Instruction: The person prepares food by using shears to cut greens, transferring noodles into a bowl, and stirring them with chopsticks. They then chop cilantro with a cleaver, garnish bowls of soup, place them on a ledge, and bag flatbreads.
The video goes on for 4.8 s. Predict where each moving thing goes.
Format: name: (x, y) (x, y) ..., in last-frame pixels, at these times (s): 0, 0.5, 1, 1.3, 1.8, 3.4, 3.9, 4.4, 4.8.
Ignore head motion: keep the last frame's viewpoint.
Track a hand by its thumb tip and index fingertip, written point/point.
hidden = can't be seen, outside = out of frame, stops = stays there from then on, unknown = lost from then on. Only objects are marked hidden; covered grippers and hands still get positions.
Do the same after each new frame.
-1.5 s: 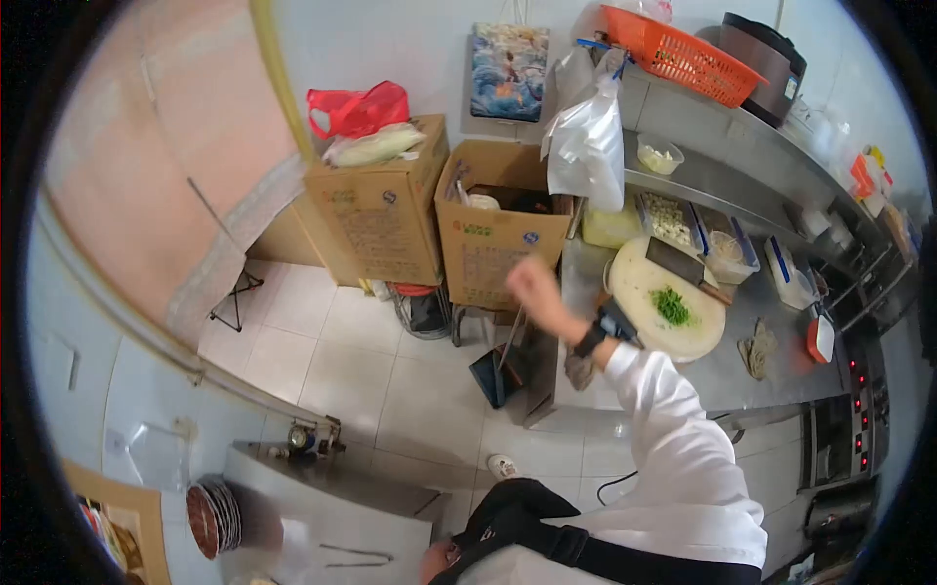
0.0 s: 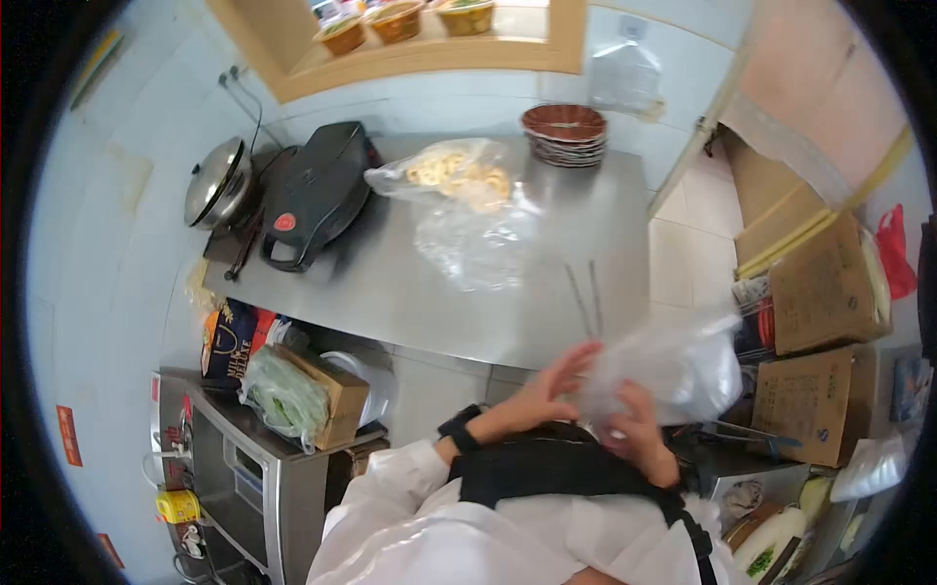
clear plastic bag of flatbreads: (451, 175) (451, 175) (444, 168) (445, 164) (414, 130) (361, 221) (346, 215) (277, 213) (330, 230)
empty translucent plastic bag: (666, 373) (375, 259) (375, 203) (375, 203) (375, 203) hidden hidden hidden hidden
round toasted flatbread: (488, 189) (488, 189) (483, 195) (492, 201) (513, 181) hidden hidden (493, 264) (493, 264)
left hand: (585, 411)/(592, 355) (384, 312)/(378, 299) (383, 176)/(354, 152) (408, 148)/(404, 146) (388, 91)/(400, 91) (397, 207)/(424, 207) (386, 235)/(418, 236) (275, 257)/(327, 236) (327, 164)/(330, 195)
right hand: (605, 430)/(608, 422) (406, 268)/(394, 255) (458, 162)/(452, 160) (484, 180)/(477, 167) (468, 149)/(482, 138) (247, 99)/(247, 94) (265, 74)/(275, 74) (274, 9)/outside (397, 134)/(427, 111)

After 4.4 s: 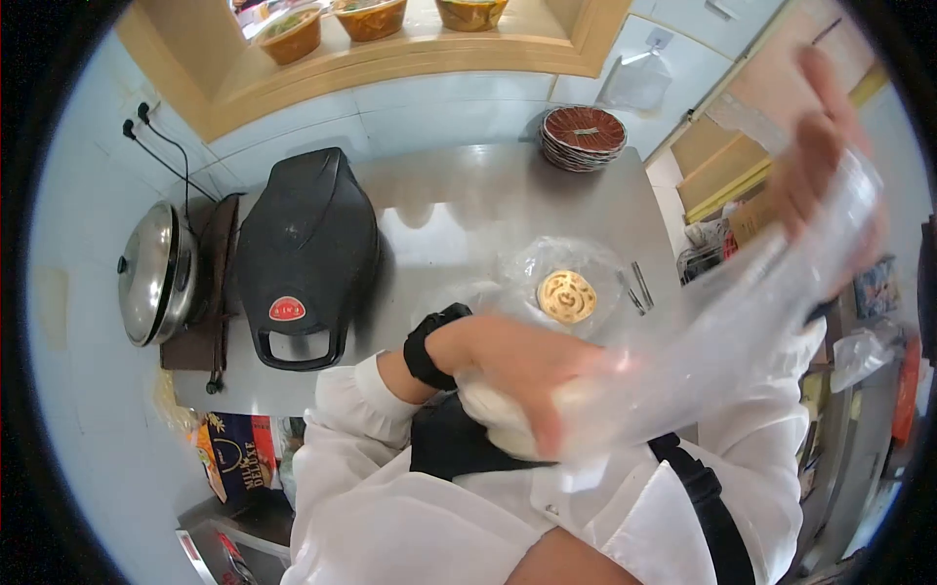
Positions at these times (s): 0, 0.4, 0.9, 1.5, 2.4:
clear plastic bag of flatbreads: (600, 392) (504, 342) (543, 346) (550, 342) (585, 162)
left hand: (587, 440)/(647, 384) (521, 264)/(537, 310) (537, 285)/(546, 303) (526, 292)/(524, 311) (534, 184)/(549, 168)
right hand: (850, 155)/(789, 35) (664, 235)/(620, 179) (555, 353)/(535, 306) (605, 309)/(605, 255) (548, 293)/(519, 317)

